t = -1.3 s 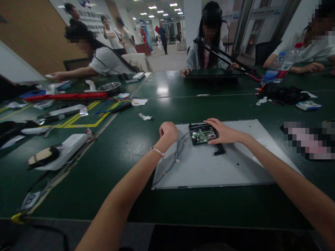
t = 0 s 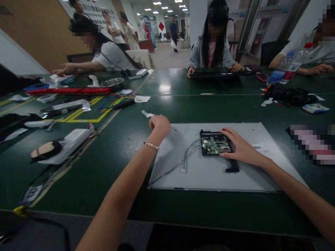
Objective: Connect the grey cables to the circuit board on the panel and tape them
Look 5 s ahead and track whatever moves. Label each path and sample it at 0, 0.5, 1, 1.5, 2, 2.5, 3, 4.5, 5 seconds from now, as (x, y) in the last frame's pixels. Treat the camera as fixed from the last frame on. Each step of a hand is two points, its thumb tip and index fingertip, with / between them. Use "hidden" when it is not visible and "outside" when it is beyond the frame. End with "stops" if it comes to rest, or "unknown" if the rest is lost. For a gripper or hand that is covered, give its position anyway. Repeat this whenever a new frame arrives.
long white tape strip: (146, 114) (148, 109) (149, 104) (187, 123) (193, 132) (193, 133) (188, 130) (188, 134) (188, 134)
short white tape strip: (151, 115) (162, 118) (175, 121) (191, 126) (197, 135) (199, 131) (207, 128) (215, 129) (215, 130)
left hand: (165, 125)/(163, 126) (153, 115)/(151, 116) (148, 107)/(148, 107) (189, 126)/(192, 120) (196, 134)/(195, 129) (194, 135)/(191, 131) (185, 129)/(188, 127) (203, 156)/(211, 145) (203, 156)/(210, 144)
right hand: (222, 154)/(219, 131) (222, 154)/(220, 131) (223, 155)/(219, 131) (223, 154)/(222, 129) (206, 144)/(200, 128) (198, 139)/(195, 130) (211, 131)/(208, 130) (220, 129)/(218, 131) (218, 130)/(216, 131)

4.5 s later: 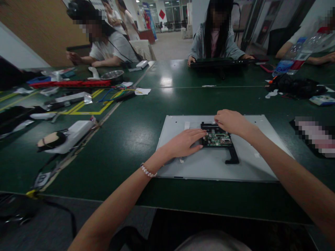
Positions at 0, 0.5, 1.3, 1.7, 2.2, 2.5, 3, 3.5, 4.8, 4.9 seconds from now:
long white tape strip: (187, 125) (187, 125) (186, 130) (186, 130) (185, 128) (189, 139) (189, 143) (186, 140) (188, 144) (190, 145)
left hand: (201, 147)/(210, 136) (202, 147)/(210, 136) (181, 126)/(184, 117) (185, 130)/(191, 123) (181, 119)/(181, 120) (185, 130)/(184, 131) (185, 139)/(185, 138) (182, 139)/(185, 135) (191, 146)/(188, 141) (192, 147)/(188, 141)
right hand: (219, 121)/(217, 123) (218, 122)/(216, 124) (219, 123)/(215, 126) (219, 125)/(216, 126) (220, 132)/(214, 127) (208, 148)/(200, 139) (197, 164)/(191, 152) (195, 162)/(188, 153) (197, 162)/(190, 157) (198, 162)/(192, 160)

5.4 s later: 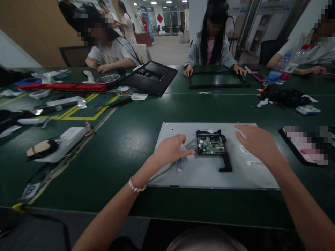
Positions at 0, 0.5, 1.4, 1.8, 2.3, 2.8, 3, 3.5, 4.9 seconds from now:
grey display panel: (215, 155) (207, 154) (194, 152) (182, 152) (162, 148) (153, 146) (151, 144) stops
circuit board in black bracket with grey cables: (211, 144) (211, 144) (187, 140) (179, 141) (155, 137) (144, 136) (150, 134) (144, 124) (142, 123)
long white tape strip: (187, 153) (187, 153) (162, 148) (149, 147) (129, 146) (120, 144) (118, 141) (118, 141) (119, 129)
short white tape strip: (210, 131) (210, 131) (190, 128) (181, 129) hidden hidden hidden (148, 115) hidden
left hand: (192, 152)/(184, 145) (173, 132)/(173, 133) (157, 129)/(156, 129) (170, 130)/(165, 121) (185, 139)/(181, 129) (169, 134)/(164, 123) (163, 133)/(155, 126) (155, 122)/(149, 120) (125, 130)/(119, 125)

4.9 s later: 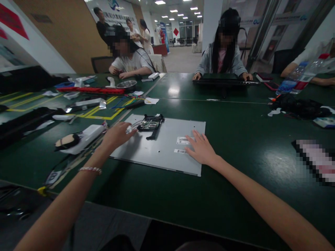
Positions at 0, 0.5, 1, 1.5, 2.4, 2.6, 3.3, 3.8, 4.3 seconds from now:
grey display panel: (158, 144) (158, 144) (158, 144) (160, 147) (174, 152) (174, 153) (187, 158) (197, 159) (205, 160)
circuit board in black bracket with grey cables: (150, 124) (150, 124) (150, 124) (153, 127) (164, 130) (164, 130) (174, 133) (182, 135) (190, 136)
long white tape strip: (131, 128) (133, 113) (144, 114) (153, 115) stops
left hand: (136, 130)/(132, 125) (132, 114)/(131, 114) unknown

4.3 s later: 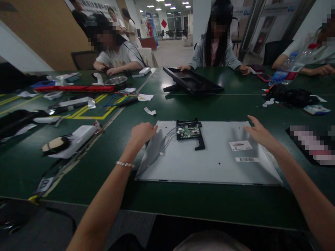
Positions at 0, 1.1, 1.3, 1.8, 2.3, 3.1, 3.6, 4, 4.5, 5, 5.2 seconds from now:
grey display panel: (206, 152) (216, 155) stops
circuit board in black bracket with grey cables: (188, 131) (193, 132) (197, 133) (206, 141) (209, 142) (214, 143) stops
left hand: (157, 127)/(151, 133) (161, 128)/(155, 133) (161, 128)/(155, 133) (162, 128)/(156, 133) (164, 129)/(157, 134) (156, 115)/(156, 113) (152, 111)/(152, 113) (149, 112)/(150, 113) (157, 114)/(152, 113) (151, 114)/(152, 115) (153, 113)/(154, 113)
right hand: (244, 126)/(247, 116) (203, 140)/(196, 116) (206, 141)/(201, 116) (216, 150)/(213, 125) (220, 151)/(216, 126) (224, 152)/(220, 127) stops

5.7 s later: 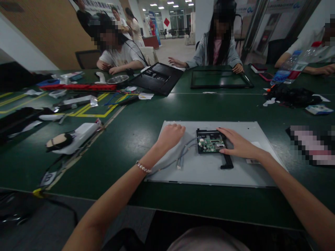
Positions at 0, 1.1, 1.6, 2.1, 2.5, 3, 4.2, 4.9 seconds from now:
short white tape strip: hidden (180, 133) (202, 125) (214, 129) stops
left hand: (178, 131)/(180, 133) (174, 136)/(176, 138) (184, 137)/(183, 132) (202, 154)/(204, 130) (202, 155)/(204, 131) (201, 154)/(204, 132) (176, 131)/(178, 123) (176, 131)/(180, 124)
right hand: (221, 151)/(217, 129) (182, 136)/(183, 135) (205, 126)/(203, 127) (218, 131)/(215, 131) (220, 133)/(216, 132) (220, 132)/(215, 133) (222, 129)/(218, 127) (222, 129)/(218, 127)

